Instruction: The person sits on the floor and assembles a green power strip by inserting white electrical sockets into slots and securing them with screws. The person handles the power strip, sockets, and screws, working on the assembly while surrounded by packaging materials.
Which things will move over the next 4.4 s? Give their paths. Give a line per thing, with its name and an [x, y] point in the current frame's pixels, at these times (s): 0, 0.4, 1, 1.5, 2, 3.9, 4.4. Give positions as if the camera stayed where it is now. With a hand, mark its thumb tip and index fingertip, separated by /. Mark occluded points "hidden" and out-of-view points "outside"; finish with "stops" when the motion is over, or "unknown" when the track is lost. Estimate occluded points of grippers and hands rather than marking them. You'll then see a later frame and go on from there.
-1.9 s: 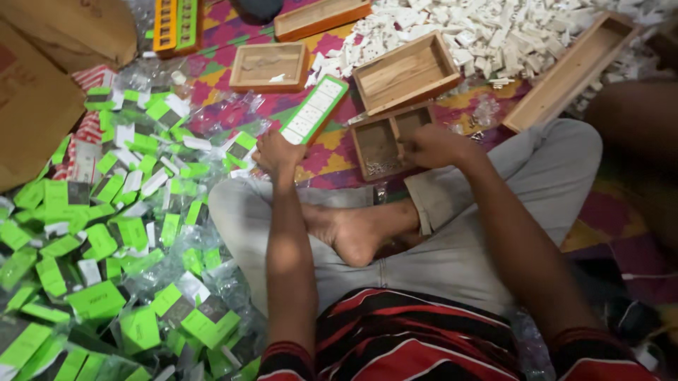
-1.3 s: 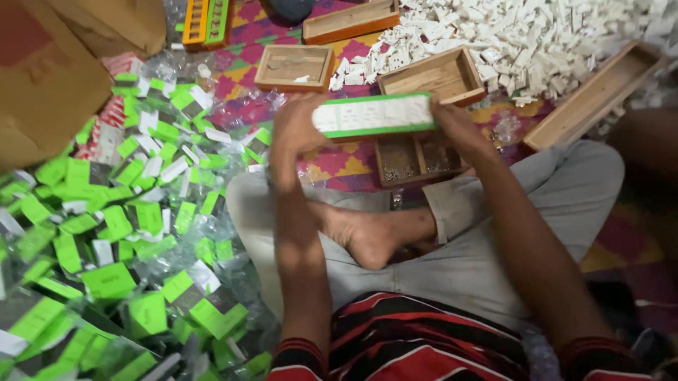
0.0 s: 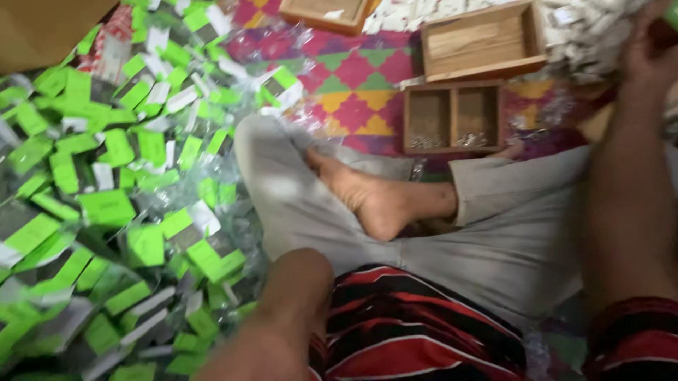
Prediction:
green power strip with white sockets: [672, 17] [668, 37] [663, 65] stops
left hand: [353, 230]/[300, 196] [367, 208]/[347, 183] [427, 145]/[419, 123] [390, 98]/[384, 80] [298, 61]/[289, 49] outside [292, 69]/[286, 52]
right hand: outside [672, 12]/[627, 7] [627, 56]/[604, 54] [590, 70]/[578, 74] [504, 57]/[514, 59] [468, 31]/[481, 22] [457, 39]/[474, 37]

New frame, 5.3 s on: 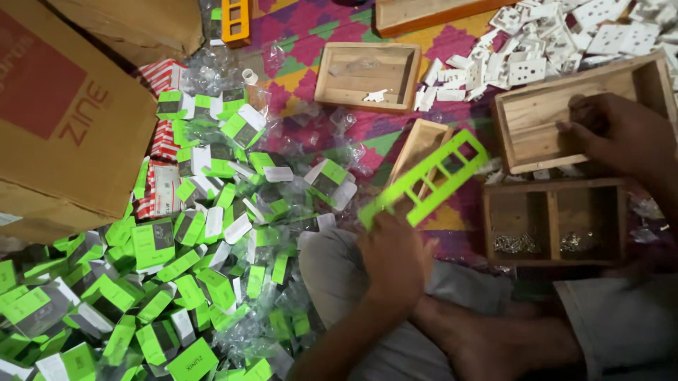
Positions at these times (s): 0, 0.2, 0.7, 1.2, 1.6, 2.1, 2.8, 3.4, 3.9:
green slotted faceplate: [426, 181] [437, 173] [459, 177] [467, 176] [480, 145] [466, 133] [439, 156] [432, 153] [431, 137]
long narrow wooden casing: [410, 167] [407, 173] [440, 167] [443, 181] [451, 163] [444, 158] [451, 167] stops
left hand: [430, 244]/[397, 229] [416, 216]/[395, 211] [442, 229]/[408, 214] [452, 216]/[421, 162] [464, 193]/[438, 161] [459, 185]/[426, 154] [444, 154]/[428, 138] [435, 153]/[422, 135] [421, 129]/[417, 126]
right hand: [565, 129]/[584, 113] [561, 135]/[582, 116] [607, 134]/[628, 120] [609, 143]/[631, 125] [608, 144]/[629, 125] [604, 142]/[619, 127] [612, 138]/[616, 131] [506, 172]/[496, 153] [497, 156]/[497, 139]

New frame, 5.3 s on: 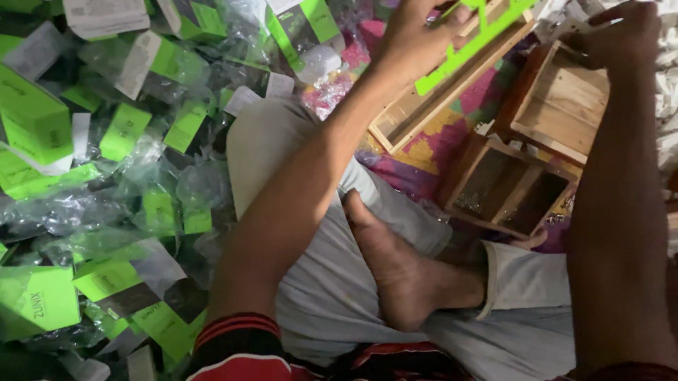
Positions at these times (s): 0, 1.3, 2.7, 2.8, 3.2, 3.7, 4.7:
green slotted faceplate: [484, 35] [559, 48] [466, 229] [484, 226] [524, 280] [439, 251] [451, 254]
white electrical socket: hidden [479, 96] hidden hidden [575, 302] [555, 296] [551, 283]
left hand: [471, 5]/[469, 1] [500, 36]/[532, 28] [538, 275]/[544, 253] [542, 271]/[542, 251] [562, 297]/[539, 282] [544, 289]/[516, 263] [542, 278]/[523, 262]
right hand: [576, 33]/[602, 24] [486, 105]/[504, 78] [561, 277]/[577, 264] [570, 260]/[591, 242] [492, 205]/[498, 196] [461, 187]/[465, 174] [480, 196]/[487, 188]

